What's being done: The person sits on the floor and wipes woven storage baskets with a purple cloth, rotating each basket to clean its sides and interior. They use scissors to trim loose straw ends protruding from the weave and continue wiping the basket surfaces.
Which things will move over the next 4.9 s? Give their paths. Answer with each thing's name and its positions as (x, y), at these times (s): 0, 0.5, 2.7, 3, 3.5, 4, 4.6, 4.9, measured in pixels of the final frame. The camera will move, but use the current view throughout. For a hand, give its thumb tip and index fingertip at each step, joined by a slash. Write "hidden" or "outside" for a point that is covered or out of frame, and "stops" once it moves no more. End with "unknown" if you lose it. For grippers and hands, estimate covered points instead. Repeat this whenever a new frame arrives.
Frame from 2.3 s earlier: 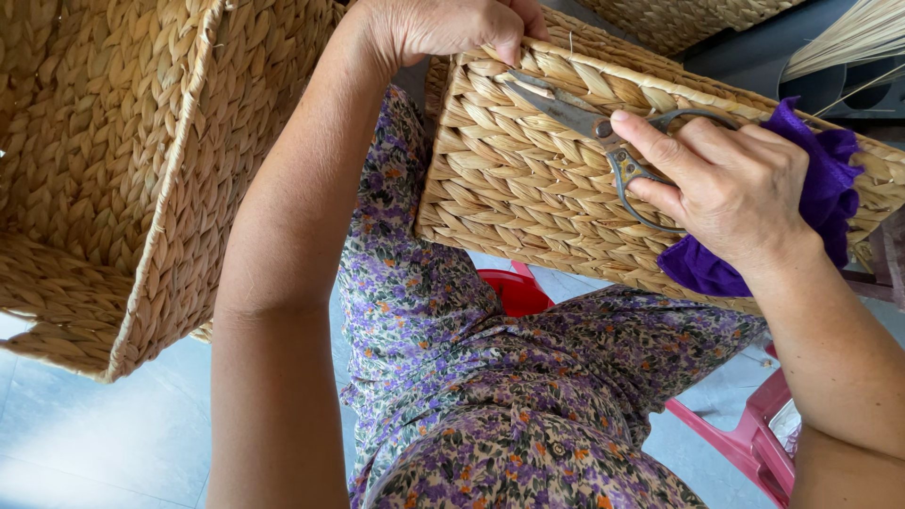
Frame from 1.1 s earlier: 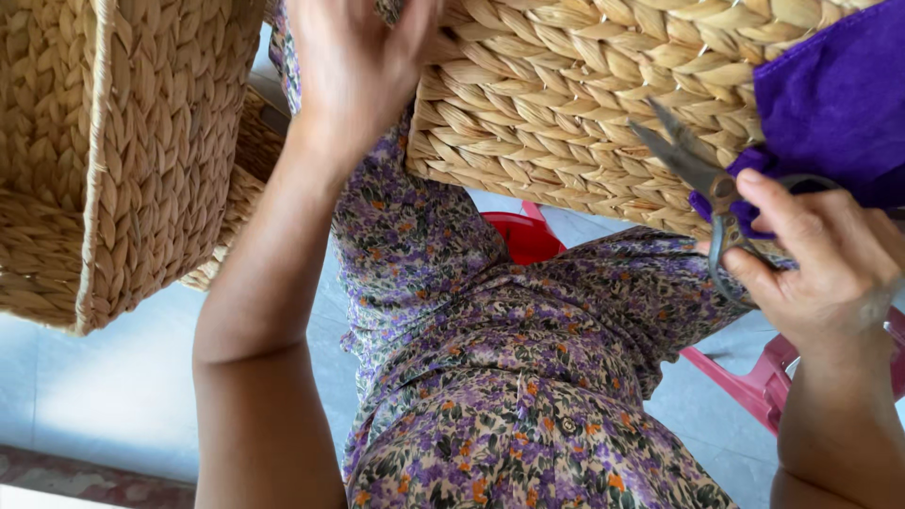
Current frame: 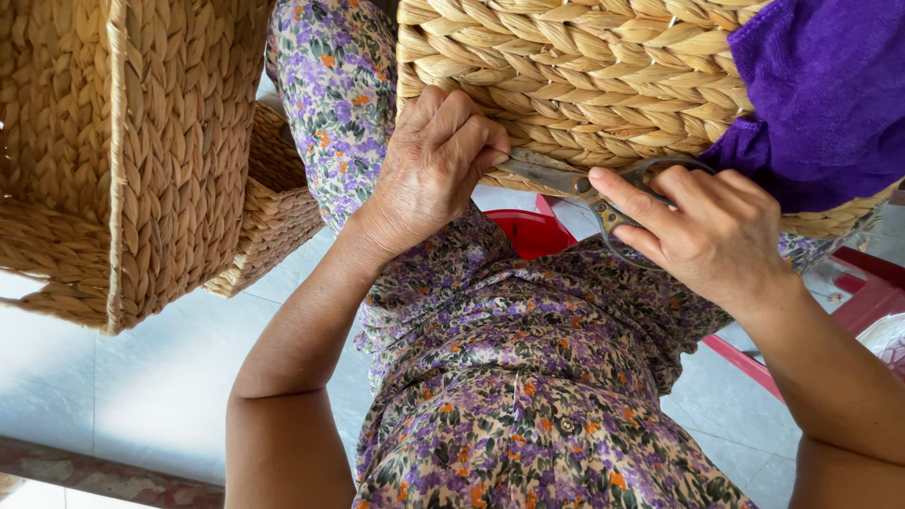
woven rectangular basket with handle slots: (622, 92) (630, 93) (721, 55) (702, 69) (691, 70) (684, 73) (703, 69) (693, 68)
purple cloth: (820, 106) (820, 106) (820, 106) (823, 101) (530, 47) (885, 84) (504, 2) (827, 66)
metal scissors: (594, 188) (630, 221) hidden hidden outside stops
left hand: (501, 156)/(496, 142) (473, 187)/(478, 184) (428, 77)/(378, 2) (420, 7)/outside (412, 11)/outside outside outside (420, 5)/outside
right hand: (616, 235)/(596, 180) (641, 252)/(651, 207) unknown

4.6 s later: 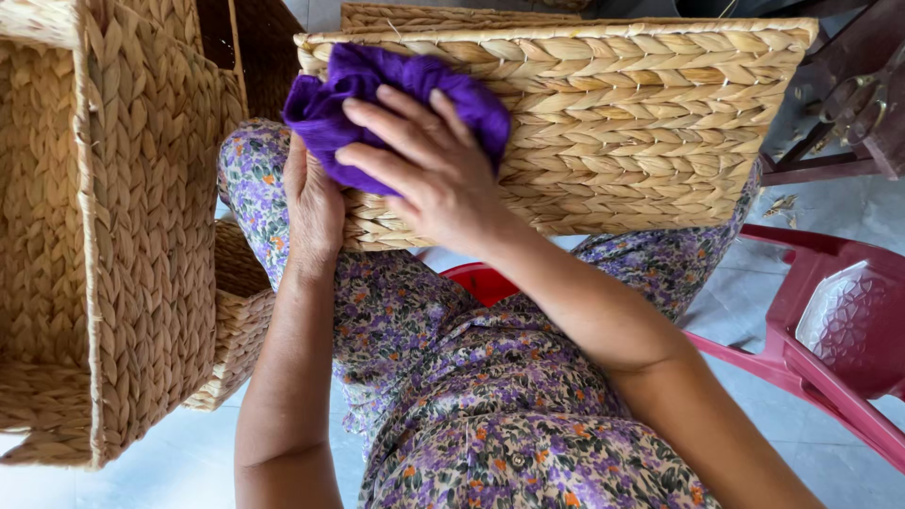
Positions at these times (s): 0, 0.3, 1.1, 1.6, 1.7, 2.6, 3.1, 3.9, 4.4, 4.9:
woven rectangular basket with handle slots: (552, 130) (542, 133) (548, 135) (533, 134) (530, 131) (542, 126) (542, 128) (555, 123) stops
purple cloth: (393, 116) (647, 107) (564, 192) (524, 208) (434, 206) (488, 146) (715, 98) (570, 117) (528, 176) (470, 192)
left hand: (315, 128)/(315, 80) (329, 133)/(307, 80) (316, 131)/(308, 79) (311, 129)/(310, 82) (309, 126)/(307, 81) (311, 124)/(308, 76) (325, 131)/(314, 82) (313, 132)/(317, 87) (316, 131)/(312, 84) (409, 246)/(389, 207)
right hand: (386, 184)/(360, 155) (660, 138)/(645, 102) (527, 244)/(517, 228) (476, 257)/(465, 231) (412, 283)/(383, 251) (427, 201)/(425, 154) (679, 133)/(698, 96) (530, 165)/(534, 117) (467, 236)/(457, 203) (543, 219)/(561, 173)

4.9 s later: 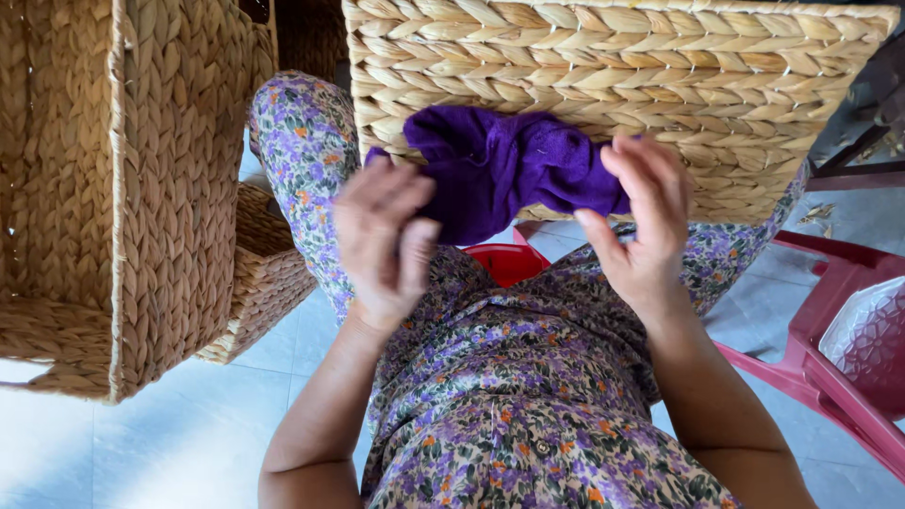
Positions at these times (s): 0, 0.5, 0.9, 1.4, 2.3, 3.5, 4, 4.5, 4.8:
woven rectangular basket with handle slots: (601, 106) (601, 106) (601, 106) (601, 106) (584, 113) (591, 111) (594, 111) (595, 118) (586, 108)
purple cloth: (502, 167) (523, 157) (485, 174) (756, 159) (652, 179) (724, 121) (447, 153) (650, 179) (411, 199)
left hand: (434, 215)/(418, 172) (474, 221)/(468, 159) (449, 199)/(455, 143) (364, 125)/(348, 63) (356, 112)/(344, 57) (356, 113)/(347, 59) (288, 106)/(346, 53) (297, 109)/(350, 61) (290, 102)/(344, 54)
right hand: (578, 200)/(603, 151) (653, 141)/(689, 113) (537, 312)/(590, 206) (725, 175)/(794, 126) (631, 212)/(655, 182) (695, 152)/(718, 115) (457, 196)/(430, 182) (626, 223)/(620, 197) (417, 248)/(381, 241)

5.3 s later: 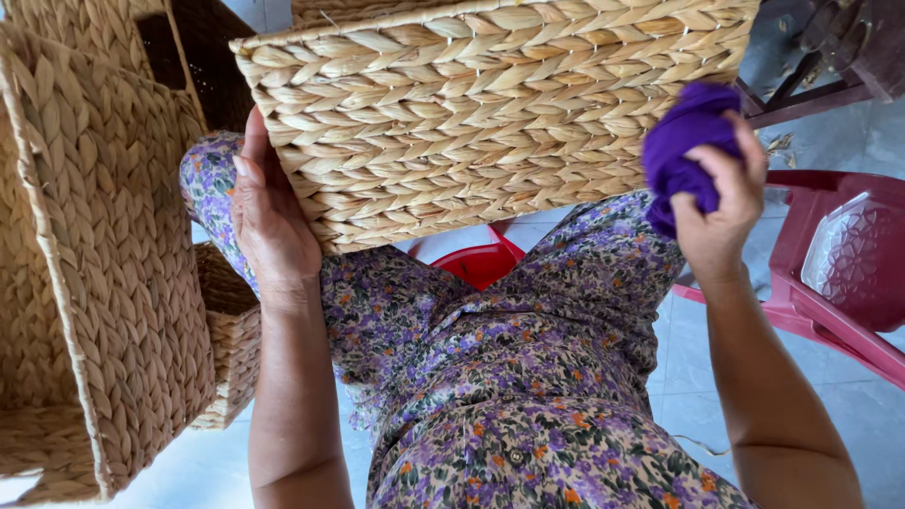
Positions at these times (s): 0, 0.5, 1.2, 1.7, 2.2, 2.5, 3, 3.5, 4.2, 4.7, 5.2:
woven rectangular basket with handle slots: (502, 113) (498, 101) (519, 102) (508, 103) (514, 103) (509, 101) (521, 97) (510, 98) (514, 100) (517, 103) (490, 117)
purple cloth: (693, 148) (351, 183) (604, 57) (374, 104) (566, 110) (356, 219) (554, 168) (551, 169) (548, 169) (418, 206) (632, 79)
left hand: (234, 166)/(258, 110) (229, 165)/(250, 108) (262, 159)/(260, 108) (215, 175)/(261, 109) (215, 175)/(263, 106) (220, 172)/(256, 108) (288, 66)/(270, 1) (309, 30)/(301, 32) outside (307, 30)/(308, 25) (280, 39)/(287, 55)
right hand: (672, 179)/(676, 147) (358, 247)/(318, 223) (589, 102)/(583, 73) (394, 154)/(362, 142) (561, 164)/(542, 147) (369, 269)/(330, 263) (547, 202)/(538, 192) (539, 205)/(532, 194) (537, 206)/(528, 192) (425, 255)/(408, 239) (679, 132)/(703, 74)

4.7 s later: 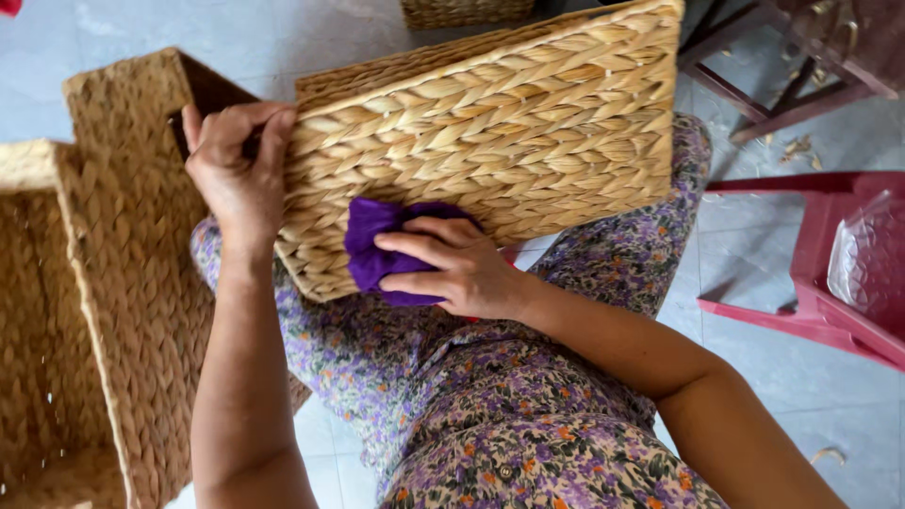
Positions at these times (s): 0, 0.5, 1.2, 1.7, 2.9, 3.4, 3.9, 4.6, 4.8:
woven rectangular basket with handle slots: (481, 148) (458, 163) (480, 135) (486, 142) (471, 141) (477, 148) (468, 156) (482, 147) (479, 152)
purple cloth: (399, 250) (569, 121) stops
metal scissors: (831, 21) hidden hidden hidden (406, 135) (815, 21) (866, 24) (848, 12) (842, 7)
left hand: (285, 116)/(285, 112) (264, 125)/(272, 136) (270, 118)/(275, 133) (272, 121)/(273, 129) (292, 114)/(279, 117) (266, 118)/(264, 121) (259, 117)/(257, 127) (266, 114)/(279, 131) (273, 112)/(285, 126)
right hand: (411, 293)/(390, 281) (620, 163)/(633, 109) (810, 34)/outside unknown

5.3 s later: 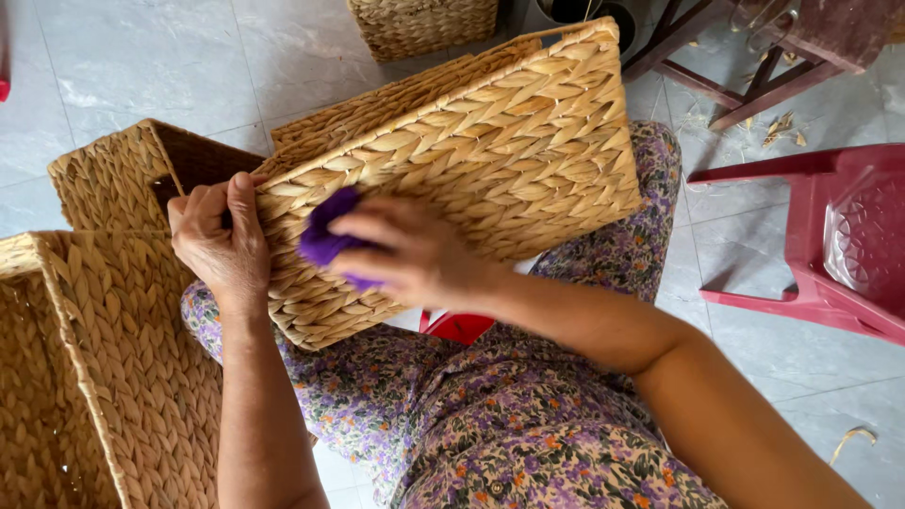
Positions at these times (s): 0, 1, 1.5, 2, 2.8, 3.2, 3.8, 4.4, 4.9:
woven rectangular basket with handle slots: (452, 177) (424, 182) (483, 144) (430, 217) (421, 217) (413, 197) (416, 215) (416, 222) (410, 212)
purple cloth: (346, 238) (712, 141) (809, 126) (578, 199) (588, 165) (304, 359) (500, 237) (509, 282) (402, 359)
left hand: (244, 174)/(254, 177) (576, 35)/(539, 55) (249, 89)/(271, 137) (239, 261)/(286, 233) (228, 240)/(224, 274) (212, 250)/(219, 275) (200, 236)/(213, 262) (203, 259)/(212, 277) (174, 243)/(198, 268)
right hand: (357, 277)/(340, 261) (696, 137)/(732, 105) (821, 147)/(844, 54) (573, 217)/(614, 172) (571, 178)/(609, 137) (326, 388)/(284, 385) (485, 252)/(496, 236) (477, 301)/(500, 286) (374, 395)/(379, 380)

